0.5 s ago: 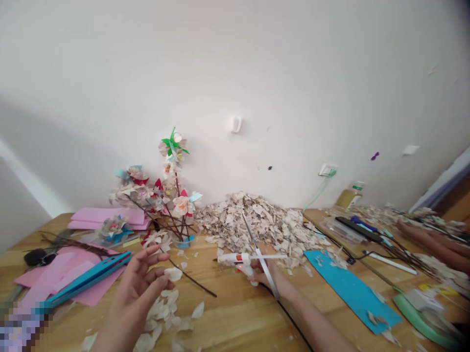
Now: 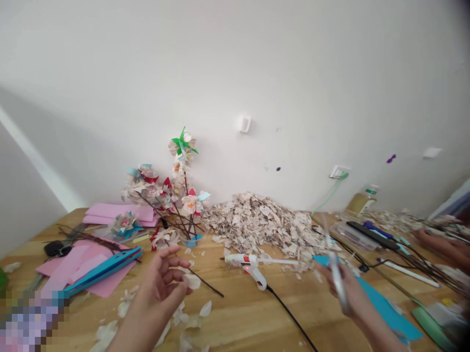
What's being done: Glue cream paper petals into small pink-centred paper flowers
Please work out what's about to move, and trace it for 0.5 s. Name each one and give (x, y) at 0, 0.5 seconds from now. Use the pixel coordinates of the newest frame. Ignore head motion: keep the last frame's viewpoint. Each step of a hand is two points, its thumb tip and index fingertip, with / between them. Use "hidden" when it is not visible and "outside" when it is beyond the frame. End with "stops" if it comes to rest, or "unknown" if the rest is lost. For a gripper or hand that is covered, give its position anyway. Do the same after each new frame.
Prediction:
cream paper petal: (192, 282) (212, 309)
left hand: (189, 272)/(178, 248) (205, 303)/(194, 257)

